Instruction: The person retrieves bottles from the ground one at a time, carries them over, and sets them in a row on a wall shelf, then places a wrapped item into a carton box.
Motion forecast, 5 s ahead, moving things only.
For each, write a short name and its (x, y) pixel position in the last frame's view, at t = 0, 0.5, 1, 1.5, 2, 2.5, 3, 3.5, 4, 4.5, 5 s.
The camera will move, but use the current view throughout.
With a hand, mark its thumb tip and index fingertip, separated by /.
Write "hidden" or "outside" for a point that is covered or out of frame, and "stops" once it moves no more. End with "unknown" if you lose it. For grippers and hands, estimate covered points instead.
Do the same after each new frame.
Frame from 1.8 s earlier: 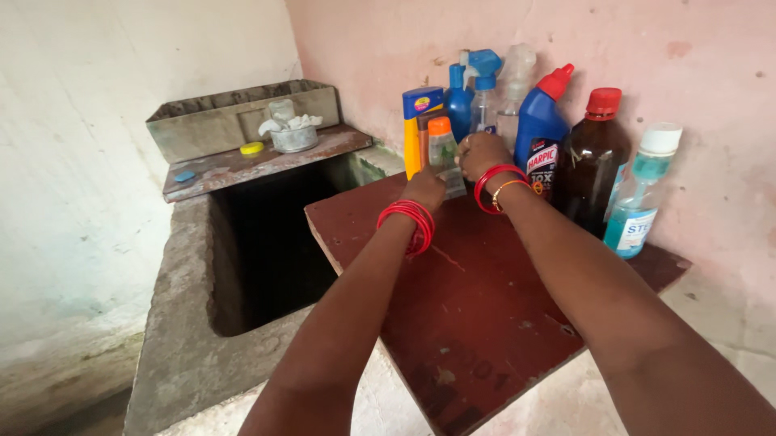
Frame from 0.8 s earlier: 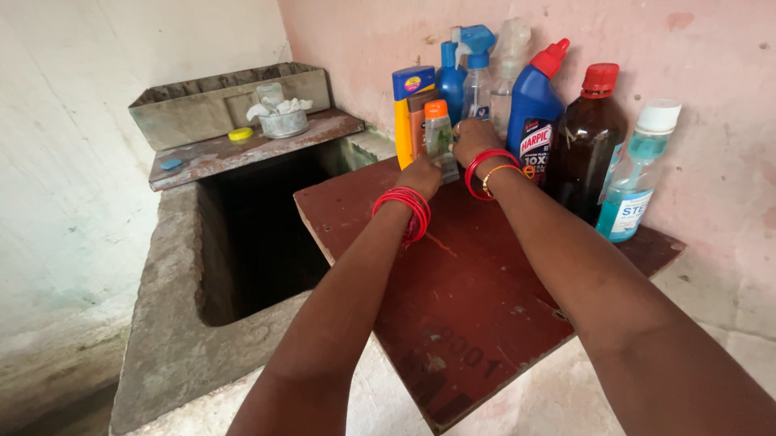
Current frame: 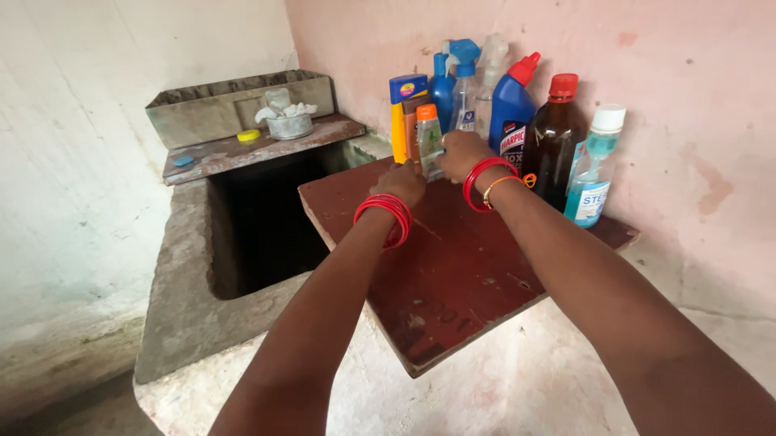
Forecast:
left hand: (421, 172)/(413, 169) (399, 202)/(392, 185) (252, 265)/(252, 238) (89, 397)/(89, 361) outside unknown
right hand: (441, 158)/(444, 148) (404, 198)/(415, 197) (273, 250)/(294, 236) (76, 379)/(128, 358) outside outside unknown

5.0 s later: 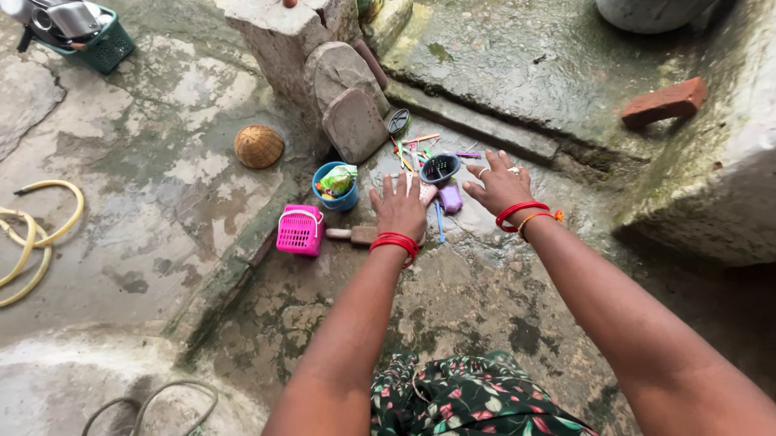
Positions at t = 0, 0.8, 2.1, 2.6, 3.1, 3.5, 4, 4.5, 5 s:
green detergent packet: (337, 180) (337, 180) (337, 180) (337, 180) (337, 180) (337, 180) (323, 155) (322, 157) (331, 149)
left hand: (422, 199)/(413, 174) (423, 130)/(411, 112) (357, 166)/(347, 158) (351, 181)/(343, 180) (344, 183)/(336, 184) (342, 185)/(331, 184) (342, 182)/(325, 175) (325, 177)/(322, 177) (346, 169)/(344, 168)
right hand: (464, 187)/(469, 168) (441, 123)/(441, 113) (383, 162)/(381, 155) (369, 175)/(366, 168) (359, 183)/(355, 174) (350, 179)/(349, 167) (347, 177)/(339, 161) (342, 175)/(338, 158) (357, 167)/(357, 159)

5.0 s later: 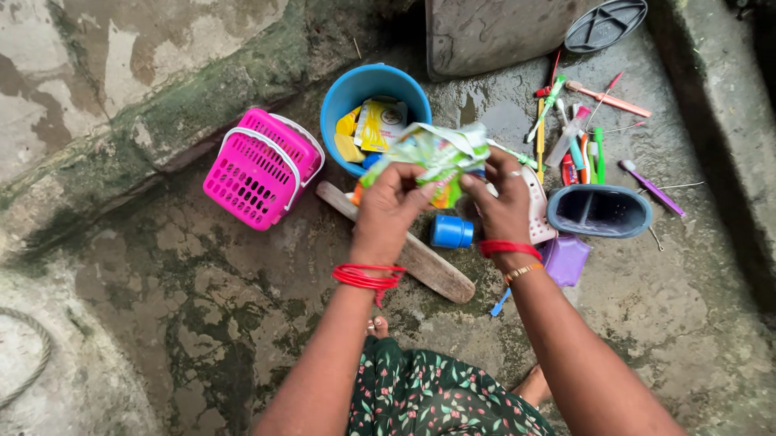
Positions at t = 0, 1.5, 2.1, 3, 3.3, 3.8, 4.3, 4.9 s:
green detergent packet: (424, 159) (391, 137) stops
yellow and white carton box: (381, 126) (392, 111) (393, 123) (327, 159) (305, 159) (311, 146) (317, 135) (320, 144)
small blue plastic bucket: (375, 120) (375, 120) (375, 120) (367, 127) (372, 156) (372, 150) (350, 156) (336, 156)
left hand: (428, 186)/(425, 175) (384, 196)/(373, 155) (381, 170)/(362, 152) (321, 179)/(312, 168) (303, 184)/(296, 173) (303, 168)/(305, 163) (314, 161)/(309, 156) (318, 169)/(316, 164)
right hand: (461, 183)/(475, 154) (388, 154)/(386, 140) (432, 140)/(448, 105) (406, 163)/(385, 149) (401, 187)/(392, 171) (378, 184)/(375, 151) (416, 139)/(404, 131) (411, 156)/(403, 156)

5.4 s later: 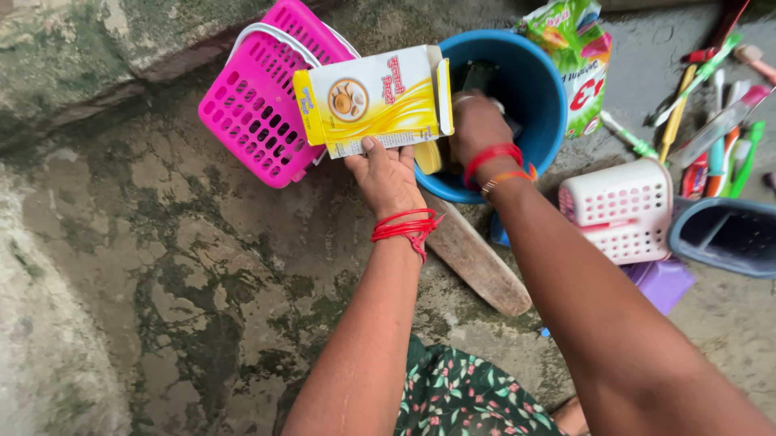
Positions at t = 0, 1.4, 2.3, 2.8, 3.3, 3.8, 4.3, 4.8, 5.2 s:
yellow and white carton box: (375, 101) outside hidden hidden hidden hidden hidden hidden hidden
left hand: (366, 139)/(355, 126) (715, 26)/outside unknown

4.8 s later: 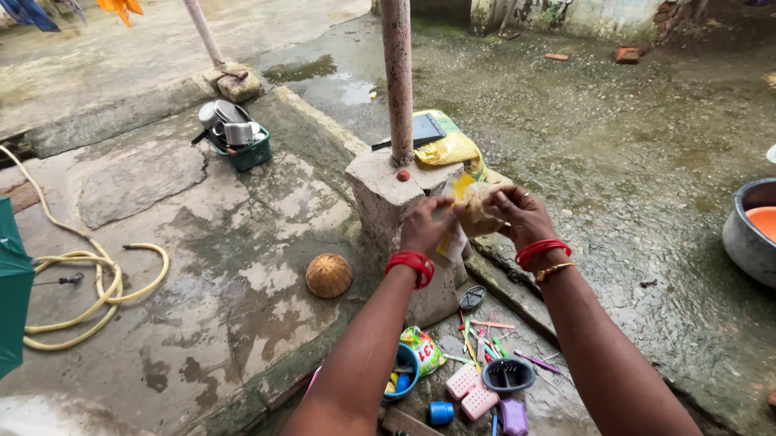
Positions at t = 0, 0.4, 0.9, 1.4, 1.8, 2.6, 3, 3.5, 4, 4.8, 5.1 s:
yellow and white carton box: (455, 218) (477, 218) (485, 227) (504, 221) (518, 196) (490, 198) (492, 196) (503, 199) (504, 200) (519, 253) (518, 255)
beige item wrapped in clear plastic: (481, 211) (498, 207) (512, 209) (526, 208) (529, 215) (529, 218) (547, 201) (538, 209) (536, 211) (546, 182) (547, 182)
left hand: (462, 209)/(448, 204) (489, 210)/(469, 197) (488, 198)/(471, 201) (511, 200)/(496, 195) (514, 195)/(503, 194) (467, 203)/(449, 184) (465, 198)/(449, 170) (501, 206)/(457, 171) (536, 233)/(474, 176) (486, 232)/(522, 227) (482, 227)/(522, 227)
right hand: (500, 195)/(495, 196) (523, 187)/(516, 188) (533, 187)/(526, 185) (539, 183)/(530, 178) (534, 203)/(522, 190) (531, 206)/(522, 203) (555, 188)/(543, 176) (538, 195)/(525, 189) (539, 202)/(524, 189) (561, 147)/(541, 141) (551, 178)/(530, 151)

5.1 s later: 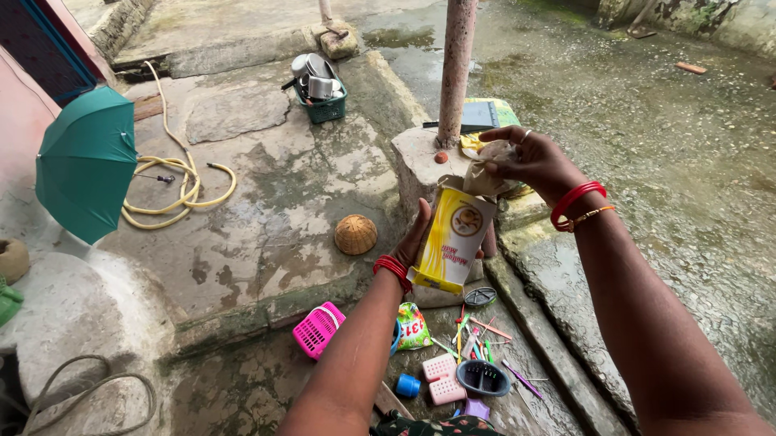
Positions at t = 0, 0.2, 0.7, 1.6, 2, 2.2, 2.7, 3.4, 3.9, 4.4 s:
yellow and white carton box: (455, 237) (454, 242) (455, 246) (455, 241) (465, 192) (468, 198) (478, 208) (474, 204) (477, 179) (472, 177)
beige item wrapped in clear plastic: (489, 171) (489, 171) (486, 181) (488, 189) (493, 164) (498, 176) (499, 186) (496, 195) hidden hidden
left hand: (419, 199)/(474, 215) (423, 203)/(477, 216) (427, 202)/(486, 221) (439, 199)/(477, 215) (481, 230)/(439, 158) (470, 233)/(445, 170) (474, 245)/(463, 178) (467, 241)/(460, 176) (473, 208)/(430, 157) (434, 171)/(431, 150)
right hand: (489, 166)/(481, 138) (488, 168)/(479, 140) (494, 178)/(478, 155) (487, 191)/(480, 175) (489, 164)/(490, 148) (494, 183)/(495, 160) (494, 207)/(493, 182) (516, 196)/(496, 185) (509, 183)/(503, 173) (511, 178)/(502, 166)

